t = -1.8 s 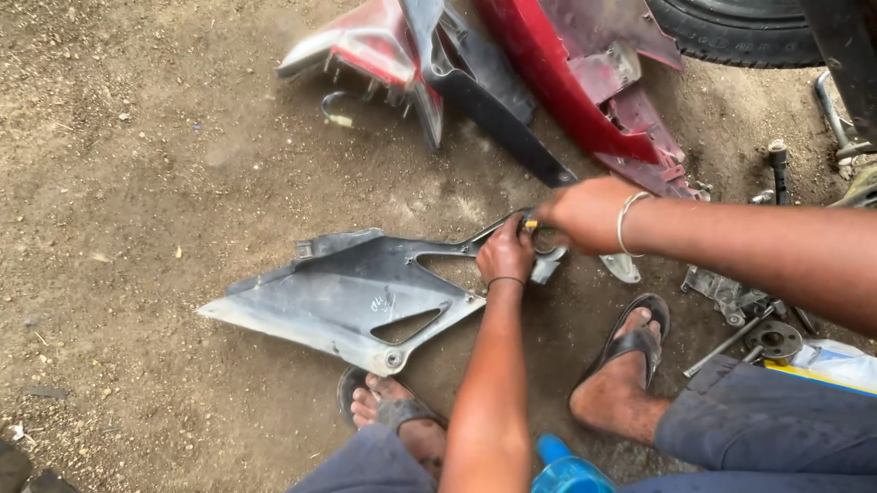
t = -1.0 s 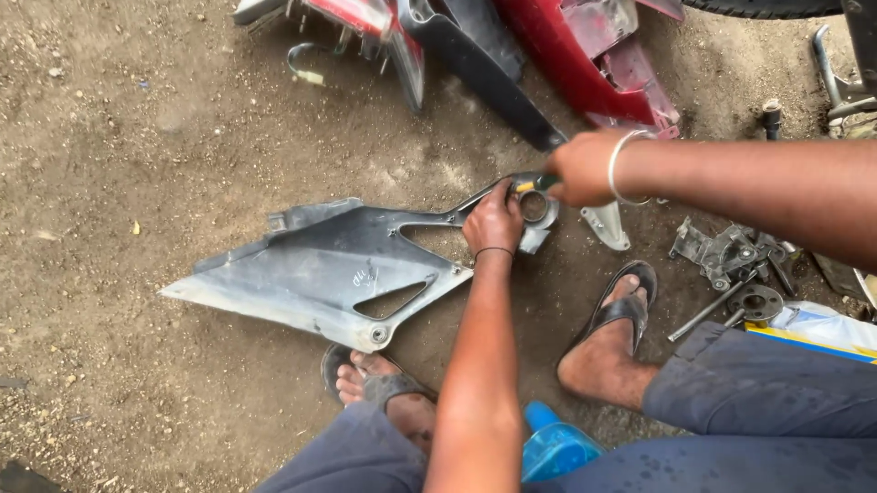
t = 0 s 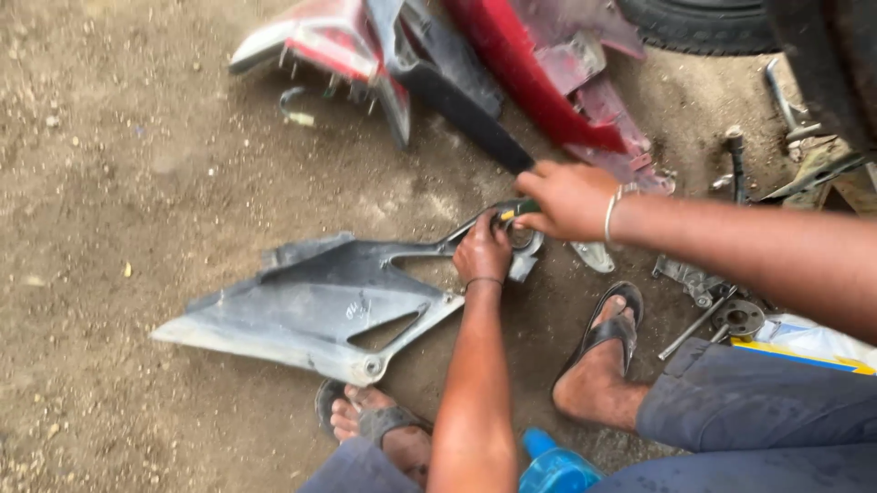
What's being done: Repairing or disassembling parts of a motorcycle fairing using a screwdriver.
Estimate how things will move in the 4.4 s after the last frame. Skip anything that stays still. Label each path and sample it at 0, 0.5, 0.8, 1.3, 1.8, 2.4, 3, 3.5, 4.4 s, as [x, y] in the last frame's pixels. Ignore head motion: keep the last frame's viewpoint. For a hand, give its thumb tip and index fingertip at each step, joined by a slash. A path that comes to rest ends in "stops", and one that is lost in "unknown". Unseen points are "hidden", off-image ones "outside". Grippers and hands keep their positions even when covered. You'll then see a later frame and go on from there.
grey plastic fairing panel: [338, 301] [347, 303] [359, 300] [372, 303] [372, 303] [373, 306] [432, 332] [425, 305] [377, 305]
green and yellow screwdriver: [519, 211] [523, 203] [519, 212] [530, 215] [516, 217] [550, 220] [735, 255] [807, 216] [840, 241]
left hand: [498, 227]/[493, 209] [493, 225]/[488, 214] [497, 221]/[490, 211] [491, 222]/[484, 210] [486, 221]/[480, 208] [482, 220]/[477, 210] [501, 195]/[500, 189] [508, 227]/[500, 201] [508, 225]/[492, 209]
right hand: [528, 226]/[522, 196] [533, 221]/[532, 201] [534, 222]/[526, 210] [540, 235]/[528, 208] [520, 228]/[525, 192] [584, 239]/[562, 229] [763, 302]/[757, 268] [844, 257]/[874, 206] [871, 267]/outside

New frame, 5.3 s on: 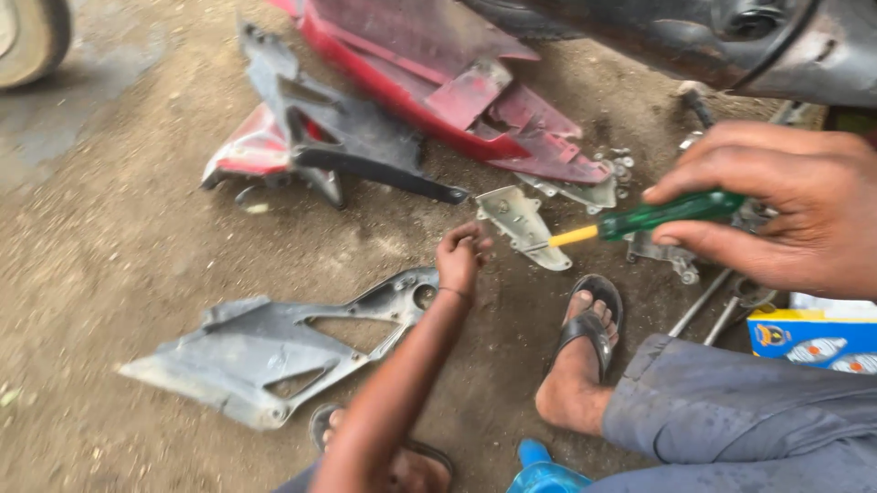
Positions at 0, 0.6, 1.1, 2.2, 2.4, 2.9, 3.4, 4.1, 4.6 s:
grey plastic fairing panel: [277, 349] [277, 349] [229, 349] [224, 349] [230, 347] [256, 329] [257, 312] [282, 325] [294, 283]
green and yellow screwdriver: [619, 225] [617, 235] [398, 255] [410, 272] [407, 272] [411, 254] [542, 204] [471, 215] [374, 283]
left hand: [470, 237]/[474, 224] [231, 373]/[223, 390] [274, 378]/[260, 367] [276, 392]/[258, 386] [275, 392]/[261, 386] [402, 315]/[360, 255] [410, 325]/[365, 260] [284, 352]/[280, 349] [301, 295]/[288, 297]
right hand: [669, 249]/[654, 202] [595, 176]/[574, 176] [410, 265]/[399, 246] [402, 280]/[412, 264] [403, 282]/[411, 267] [418, 261]/[415, 248] [512, 185]/[512, 175] [442, 201]/[439, 192] [348, 285]/[356, 281]

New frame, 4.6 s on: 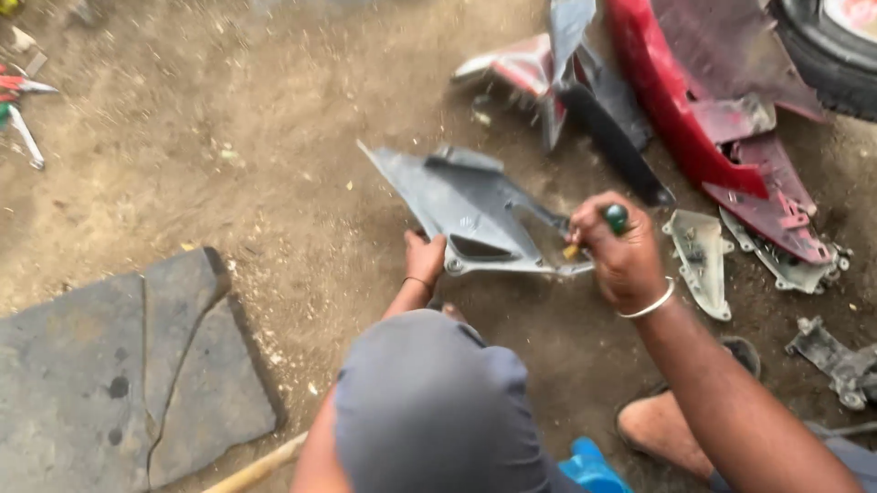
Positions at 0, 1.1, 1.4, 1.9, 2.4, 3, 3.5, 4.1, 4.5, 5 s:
grey plastic fairing panel: [473, 216] [472, 198] [477, 195] [479, 204] [478, 199] [478, 195] [475, 197] [484, 196] [473, 200] [489, 186]
green and yellow screwdriver: [593, 234] [478, 228] [464, 238] [497, 221] [477, 238] [460, 247] [468, 249] [466, 246] [470, 244] [470, 239]
left hand: [441, 238]/[425, 235] [431, 226]/[425, 240] [434, 223]/[435, 241] [435, 222]/[437, 243] [439, 224]/[438, 246] [439, 221]/[441, 238] [439, 222]/[437, 238] [483, 247]/[476, 235] [478, 242]/[473, 241] [477, 260]/[472, 245]
right hand: [574, 223]/[571, 227] [508, 208]/[492, 236] [495, 222]/[481, 247] [550, 195]/[518, 231] [506, 223]/[492, 247] [477, 231]/[471, 254] [484, 230]/[475, 226] [458, 226]/[463, 229] [408, 130]/[420, 129] [434, 188]/[446, 194]

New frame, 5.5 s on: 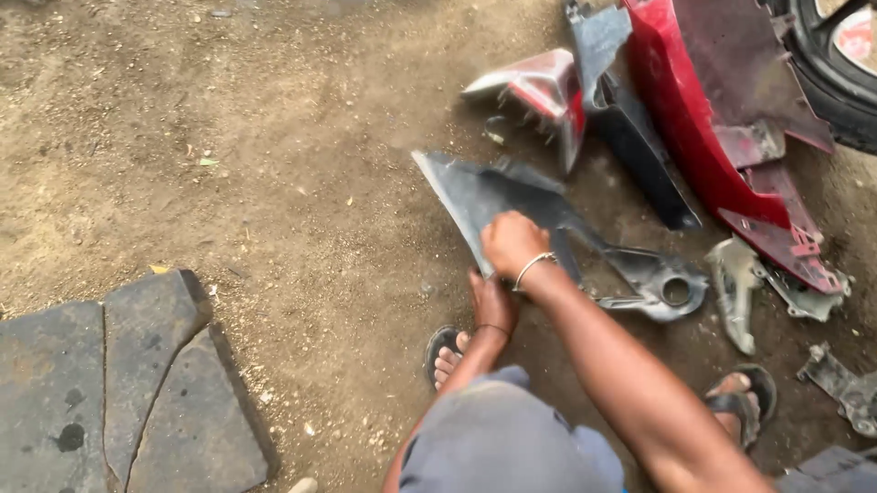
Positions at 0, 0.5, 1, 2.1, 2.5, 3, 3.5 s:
grey plastic fairing panel: [534, 219] [533, 242] [532, 245] [538, 259] [529, 264] [554, 258] [554, 258]
green and yellow screwdriver: [500, 277] [510, 285] [521, 294] [537, 320] [573, 327] [647, 450] outside
left hand: [505, 293]/[498, 278] [502, 296]/[489, 266] [498, 291]/[477, 264] [499, 293]/[510, 299] [497, 283]/[500, 302] [481, 292]/[457, 301] [666, 304]/[670, 299]
right hand: [498, 223]/[508, 226] [500, 288]/[508, 264] [542, 302]/[540, 292] [549, 336]/[539, 325] [595, 348]/[569, 330] [680, 464]/[657, 447] outside

